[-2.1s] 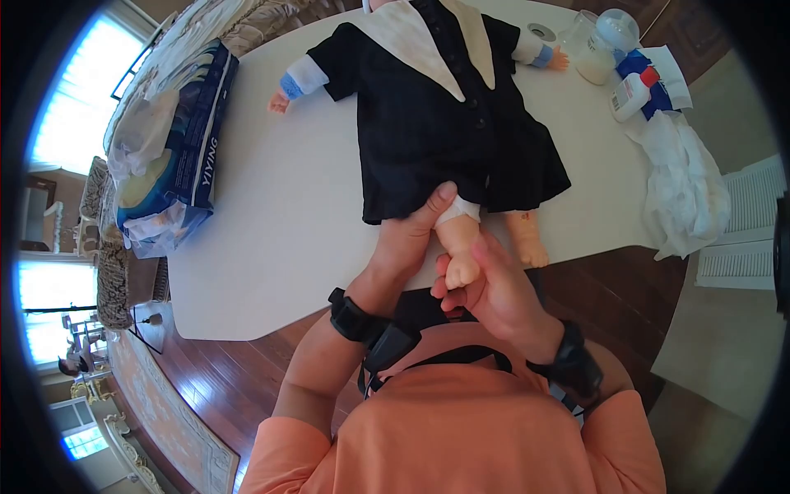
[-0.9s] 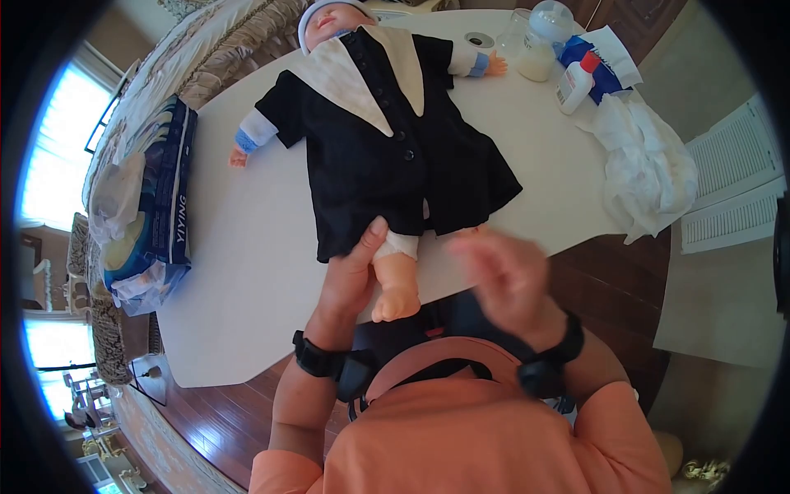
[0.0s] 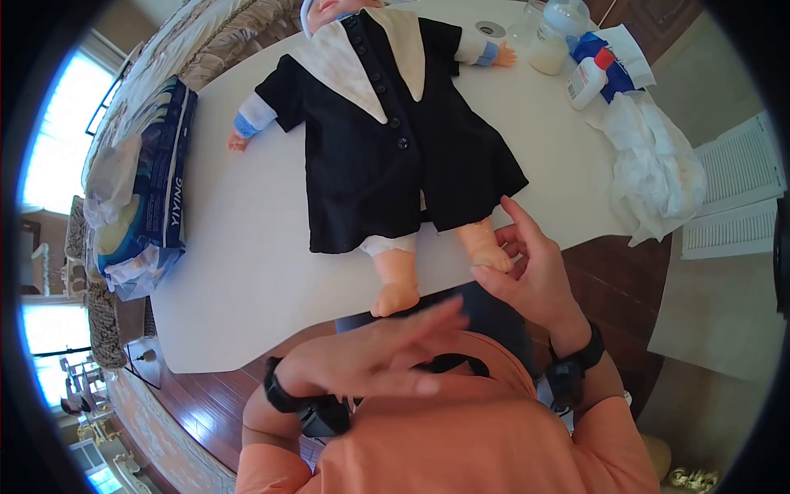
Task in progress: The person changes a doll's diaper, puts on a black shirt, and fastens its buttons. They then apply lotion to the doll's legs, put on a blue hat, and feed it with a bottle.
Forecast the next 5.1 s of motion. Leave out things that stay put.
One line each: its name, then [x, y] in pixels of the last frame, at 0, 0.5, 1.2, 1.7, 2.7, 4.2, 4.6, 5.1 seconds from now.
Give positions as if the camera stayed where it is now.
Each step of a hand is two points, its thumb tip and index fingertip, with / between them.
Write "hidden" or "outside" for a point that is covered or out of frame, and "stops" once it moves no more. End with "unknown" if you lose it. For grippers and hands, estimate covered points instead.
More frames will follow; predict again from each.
baby doll in a black shirt: [393, 127] [384, 126] [380, 128] [373, 124] [369, 127] [376, 128] [377, 128] [383, 116]
left hand: [431, 370]/[454, 302] [449, 181]/[459, 186] [445, 179]/[472, 193] [425, 167]/[456, 183] [428, 171]/[457, 192] [458, 176]/[458, 181] [440, 177]/[455, 193] [447, 185]/[454, 187]
right hand: [475, 274]/[503, 204] [472, 273]/[500, 207] [469, 153]/[476, 148] [481, 201]/[478, 203] [469, 219]/[437, 256] [466, 274]/[480, 210] [450, 289]/[446, 253] [459, 273]/[469, 235]

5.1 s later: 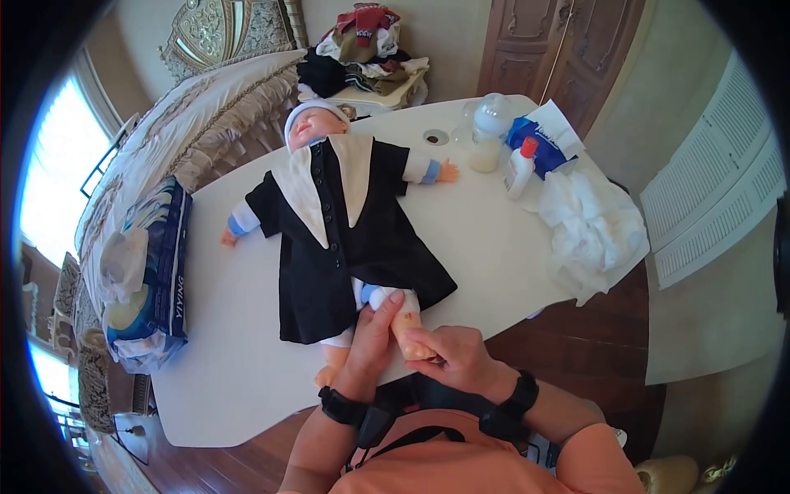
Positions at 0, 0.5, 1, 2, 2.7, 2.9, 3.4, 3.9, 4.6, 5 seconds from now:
right hand: [412, 358]/[412, 330] [417, 318]/[431, 296] [412, 301]/[433, 286] [418, 310]/[433, 308] [413, 349]/[416, 330] [422, 333]/[421, 324] [417, 340]/[408, 324] [425, 324]/[414, 313] [436, 307]/[409, 346] [407, 312]/[393, 323]

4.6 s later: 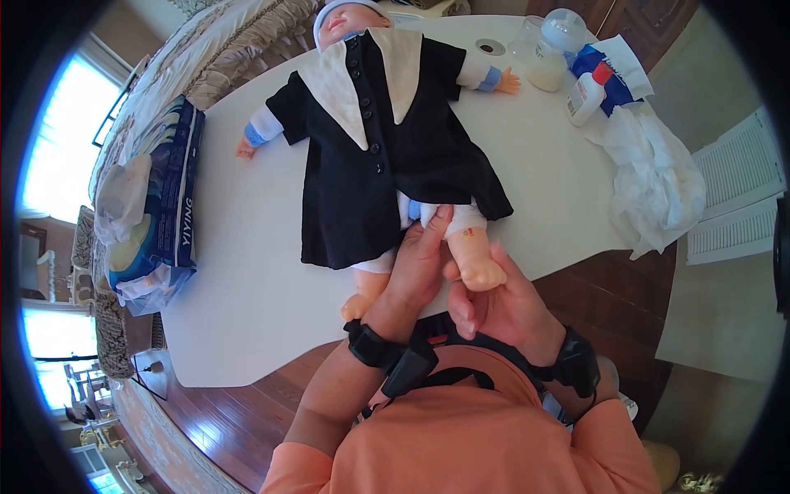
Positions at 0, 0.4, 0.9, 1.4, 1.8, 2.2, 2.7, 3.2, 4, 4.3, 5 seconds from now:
left hand: [439, 202]/[457, 204] [450, 210]/[470, 223] [452, 208]/[466, 209] [448, 205]/[462, 205] [448, 206]/[460, 204] [449, 205]/[463, 208] [443, 203]/[461, 208] [443, 204]/[459, 206] [441, 205]/[454, 202] [444, 202]/[457, 200] [446, 205]/[451, 197]
right hand: [499, 233]/[463, 279] [463, 236]/[442, 248] [483, 259]/[461, 259] [463, 290]/[465, 249] [466, 295]/[464, 266] [446, 289]/[449, 274] [457, 292]/[472, 282] [456, 285]/[455, 269] [479, 231]/[446, 263] [475, 249]/[461, 267] [464, 268]/[454, 228]

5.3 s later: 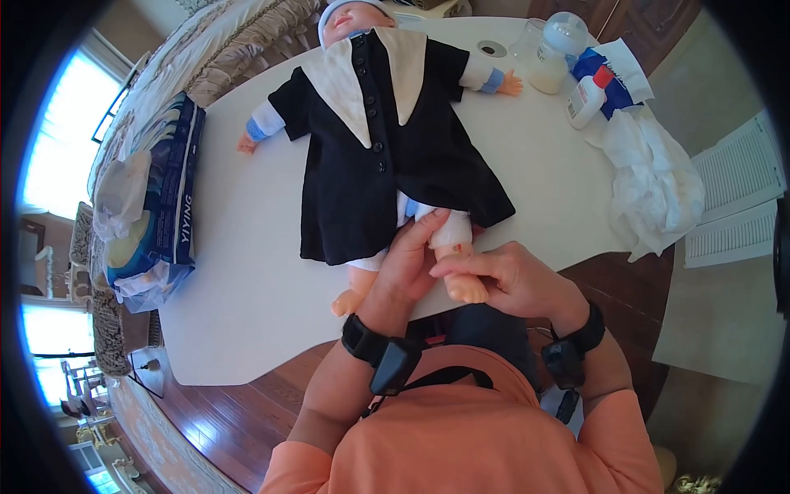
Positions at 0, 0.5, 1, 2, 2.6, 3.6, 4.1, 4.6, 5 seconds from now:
baby doll in a black shirt: [383, 151] [376, 150] [375, 153] [377, 152] [377, 148] [374, 149] stops
left hand: [442, 206]/[461, 204] [442, 203]/[453, 199] [444, 205]/[459, 212] [446, 207]/[461, 206] [445, 216]/[477, 206] [436, 225]/[475, 214] [436, 230]/[476, 227] [438, 225]/[474, 230] [440, 229]/[478, 240]
right hand: [465, 287]/[437, 265] [488, 269]/[466, 266] [467, 244]/[425, 268] [456, 298]/[453, 254] [522, 254]/[495, 234] [502, 275]/[492, 242] [459, 293]/[470, 245] [476, 281]/[480, 235] [505, 266]/[488, 223]

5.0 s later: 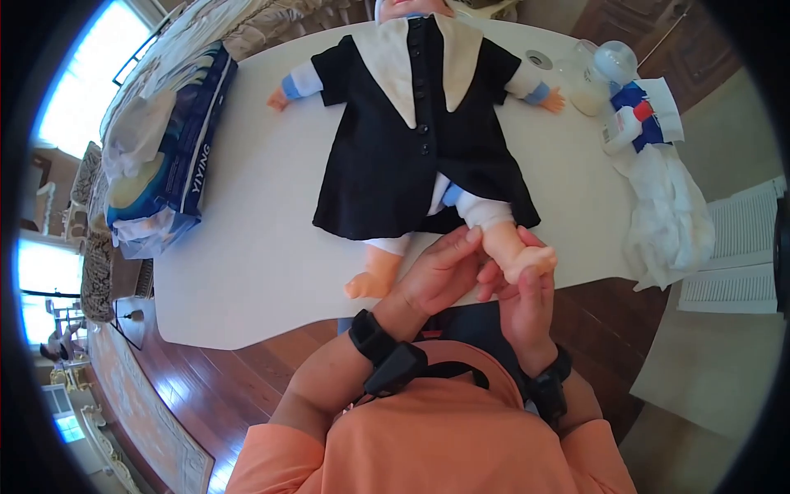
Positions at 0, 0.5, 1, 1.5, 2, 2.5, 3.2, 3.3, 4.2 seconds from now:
left hand: [474, 223]/[507, 241] [452, 222]/[488, 239] [473, 216]/[503, 237] [479, 227]/[485, 241] [446, 225]/[480, 229] [446, 234]/[479, 238] [383, 214]/[372, 197] [385, 211]/[373, 197] [403, 223]/[402, 206]
right hand: [533, 271]/[519, 226] [508, 282]/[515, 234] [487, 286]/[508, 244] [489, 292]/[480, 255] [484, 299]/[476, 256] [481, 301]/[479, 256] [478, 299]/[475, 264] stops

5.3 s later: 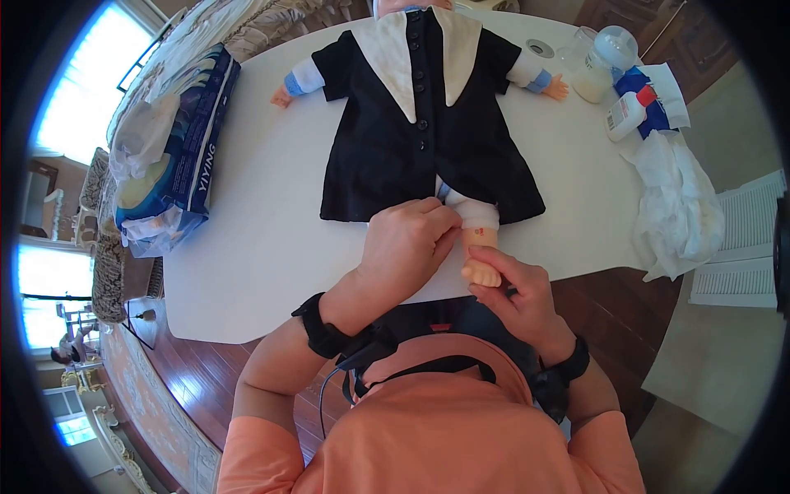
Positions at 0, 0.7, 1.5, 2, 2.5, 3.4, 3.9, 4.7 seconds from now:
left hand: [450, 229]/[452, 223] [449, 227]/[451, 221] [466, 221]/[455, 204] [461, 210]/[495, 222] [473, 205]/[506, 215] [480, 200]/[504, 210] [473, 206]/[511, 216] [471, 215]/[500, 221]
right hand: [476, 285]/[473, 250] [473, 286]/[475, 252] [468, 290]/[470, 256] [484, 290]/[486, 250] [492, 290]/[496, 243] [490, 284]/[498, 250] [500, 279]/[505, 244] [485, 270]/[489, 257]

